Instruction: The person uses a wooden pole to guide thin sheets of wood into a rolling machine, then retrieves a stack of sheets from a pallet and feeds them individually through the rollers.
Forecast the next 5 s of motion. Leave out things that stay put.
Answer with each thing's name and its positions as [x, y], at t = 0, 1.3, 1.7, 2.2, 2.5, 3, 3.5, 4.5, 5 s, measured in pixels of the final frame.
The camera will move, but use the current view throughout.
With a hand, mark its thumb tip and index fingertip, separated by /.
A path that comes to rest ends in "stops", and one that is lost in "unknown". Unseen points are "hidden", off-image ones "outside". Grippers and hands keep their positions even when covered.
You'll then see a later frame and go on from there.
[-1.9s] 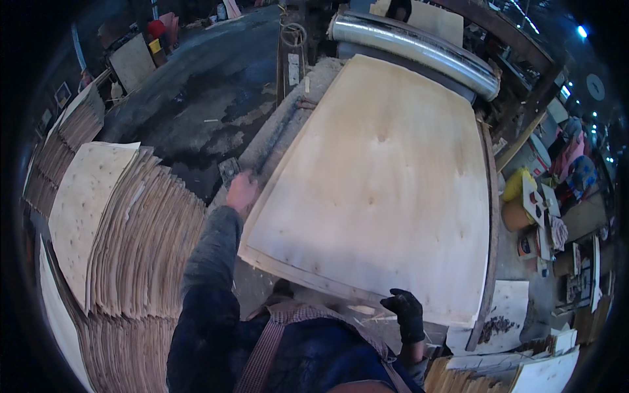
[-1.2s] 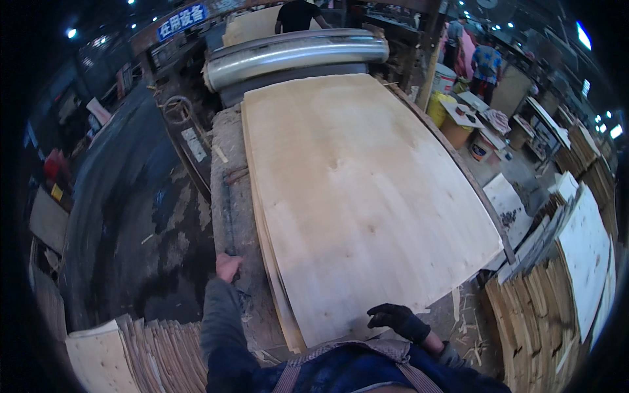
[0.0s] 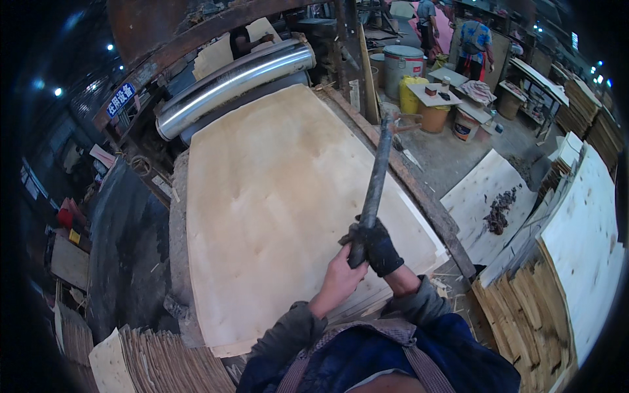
metal bar with two prongs: [374, 192] [368, 107] [357, 98] [363, 108] [387, 100] [306, 266] [198, 332] [137, 274] [143, 218]
left hand: [366, 260]/[359, 244] [349, 233]/[338, 216] [351, 233]/[339, 217] [353, 225]/[342, 208] [357, 209]/[345, 195] [336, 357]/[336, 347] [207, 368]/[194, 362] [142, 310]/[142, 301] [148, 262]/[150, 261]
right hand: [358, 226]/[360, 216] [364, 105]/[362, 106] [354, 98]/[353, 101] [363, 110]/[360, 113] [393, 131]/[388, 127] [303, 354]/[285, 317] [186, 329]/[179, 319] [137, 267]/[136, 265] [133, 217]/[134, 215]

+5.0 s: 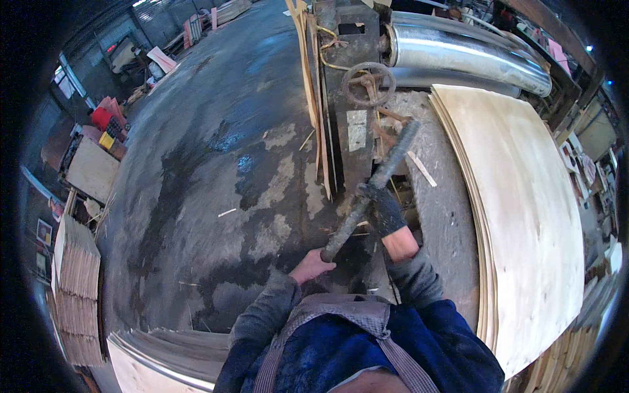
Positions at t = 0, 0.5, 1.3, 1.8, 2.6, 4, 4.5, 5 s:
metal bar with two prongs: [370, 192] [353, 140] [307, 119] [293, 73] [414, 201] [449, 231] stops
metal handwheel: [369, 84] [369, 84] [364, 77] [362, 63] [376, 87] stops
left hand: [334, 265]/[331, 259] [312, 197]/[313, 196] [238, 148]/[237, 147] [229, 61]/[220, 61] [394, 239]/[387, 245] [487, 331]/[481, 313] [491, 337]/[484, 322] [480, 337]/[467, 327]
right hand: [363, 187]/[364, 183] [342, 135]/[341, 136] [318, 105]/[314, 106] [330, 68]/[325, 68] [428, 234]/[436, 222] outside [519, 392]/[520, 385] [531, 352]/[527, 347]

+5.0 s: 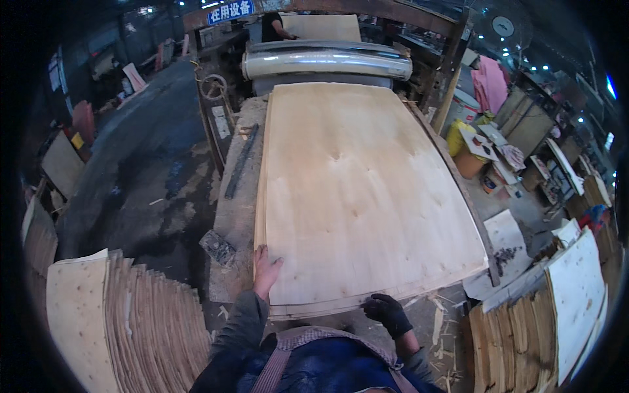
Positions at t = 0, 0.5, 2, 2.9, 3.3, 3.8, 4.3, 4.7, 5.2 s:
plain wood veneer sheet: [359, 182] [355, 183] [339, 89] hidden hidden hidden hidden hidden hidden
plain wood veneer sheet: hidden [318, 302] [364, 189] [362, 137] [367, 95] [367, 95] hidden hidden hidden
plain wood veneer sheet: hidden hidden hidden [345, 249] [353, 208] [356, 189] [357, 151] [343, 116] [343, 116]
plain wood veneer sheet: hidden hidden hidden hidden hidden hidden [344, 269] [344, 269] [352, 198]
left hand: [281, 261]/[264, 246] [271, 247]/[265, 223] [266, 275]/[258, 254] [278, 292]/[257, 275] [260, 286]/[253, 273] [248, 263]/[246, 243] [277, 295]/[255, 280] [269, 292]/[256, 281] [258, 275]/[254, 259]
right hand: [379, 302]/[373, 297] [391, 284]/[381, 288] [382, 286]/[370, 290] [367, 198]/[364, 197] [364, 266]/[352, 265] [394, 292]/[386, 298] [372, 218]/[367, 217] [353, 239]/[346, 235] [393, 296]/[385, 308]

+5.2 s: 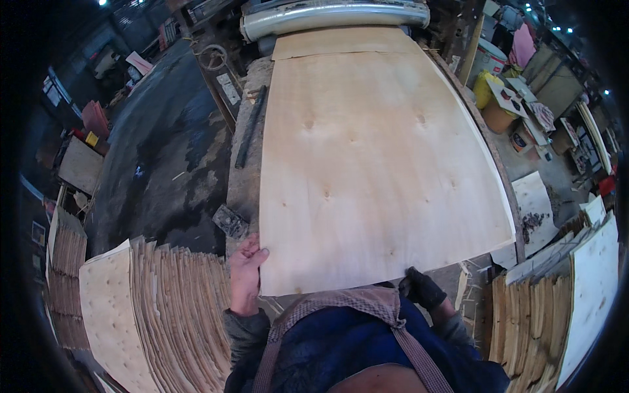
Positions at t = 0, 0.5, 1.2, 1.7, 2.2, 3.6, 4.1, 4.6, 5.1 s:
plain wood veneer sheet: [366, 162] [371, 124] [353, 57] [353, 57] hidden hidden hidden hidden hidden
plain wood veneer sheet: hidden [363, 253] [376, 175] [370, 156] [366, 104] hidden hidden hidden hidden
knotty striped veneer sheet: hidden hidden hidden hidden [368, 222] [382, 119] [365, 71] [365, 71] hidden
knotty striped veneer sheet: hidden hidden hidden hidden hidden [368, 240] [368, 240] [371, 161] [383, 133]
left hand: [266, 251]/[262, 233] [272, 252]/[258, 239] [279, 263]/[270, 247] [260, 247]/[248, 220] [302, 268]/[276, 253] [288, 264]/[268, 250] [300, 269]/[284, 252] [298, 251]/[287, 236] [272, 255]/[257, 242]
right hand: [411, 269]/[402, 281] [391, 213]/[389, 217] [383, 249]/[369, 245] [420, 265]/[415, 273] [381, 170]/[379, 169] [389, 189]/[385, 197] [370, 217]/[362, 212] [416, 264]/[407, 276] [402, 225]/[406, 235]

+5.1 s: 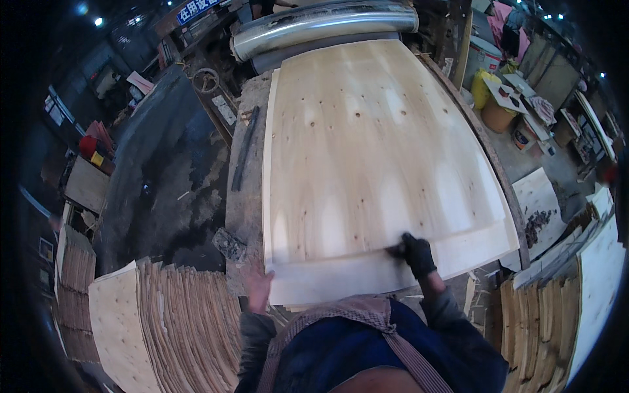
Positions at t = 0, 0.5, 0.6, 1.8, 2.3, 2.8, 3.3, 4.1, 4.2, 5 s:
knotty striped veneer sheet: [369, 152] [356, 89] [356, 89] hidden hidden hidden hidden hidden hidden hidden
pale white veneer sheet: [359, 275] [375, 201] [377, 197] [372, 123] [347, 75] [347, 75] hidden hidden hidden hidden
brown-streaked veneer sheet: hidden hidden hidden [366, 242] [373, 191] [370, 172] [374, 126] [332, 63] [332, 63] hidden
brown-streaked veneer sheet: hidden hidden hidden hidden hidden hidden [360, 255] [377, 190] [375, 184] [374, 128]
left hand: [272, 274]/[258, 261] [279, 281]/[271, 268] [272, 281]/[266, 266] [293, 283]/[273, 269] [287, 282]/[275, 260] [262, 268]/[255, 245] [298, 285]/[275, 271] [283, 281]/[273, 256] [277, 280]/[268, 255] [291, 286]/[273, 271]
right hand: [399, 241]/[404, 251] [383, 207]/[377, 202] [378, 231]/[370, 226] [384, 186]/[382, 185] [380, 271]/[368, 270] [415, 278]/[409, 288] [391, 194]/[388, 197] [404, 285]/[393, 292] [414, 283]/[406, 293] [396, 200]/[393, 207]

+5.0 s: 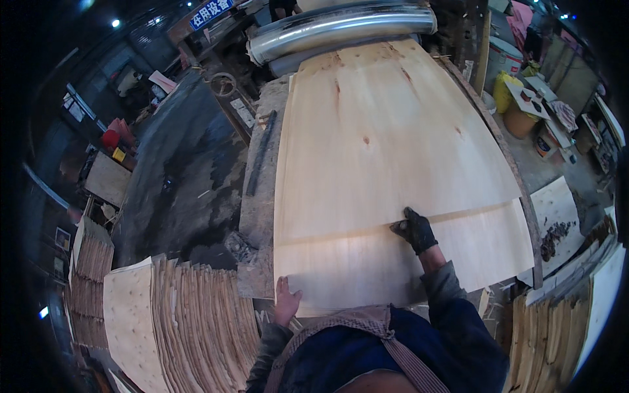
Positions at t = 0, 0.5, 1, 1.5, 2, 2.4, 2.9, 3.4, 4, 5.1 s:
long wooden plank: [508, 157] [508, 157] [508, 157] [508, 157] [508, 157] [508, 157] [508, 157] [508, 157] [502, 154] [530, 206]
brown-streaked veneer sheet: [383, 138] [378, 133] [365, 101] [344, 69] hidden hidden hidden hidden hidden hidden
brown-streaked veneer sheet: [374, 267] [374, 267] [374, 267] [378, 190] [375, 184] [376, 179] [383, 171] stops
left hand: [300, 292]/[282, 276] [300, 289]/[284, 278] [304, 292]/[285, 278] [283, 282]/[284, 273] [283, 282]/[283, 273] [303, 283]/[289, 267] [319, 278]/[301, 264] [286, 317]/[274, 308] [304, 311]/[294, 302] [520, 268]/[501, 243]
right hand: [407, 210]/[404, 217] [407, 202]/[405, 210] [395, 182]/[390, 181] [389, 289]/[377, 288] [421, 294]/[413, 306] [431, 280]/[425, 277] [425, 254]/[424, 246] [367, 270]/[360, 263] [522, 246]/[533, 243] [490, 145]/[471, 142]

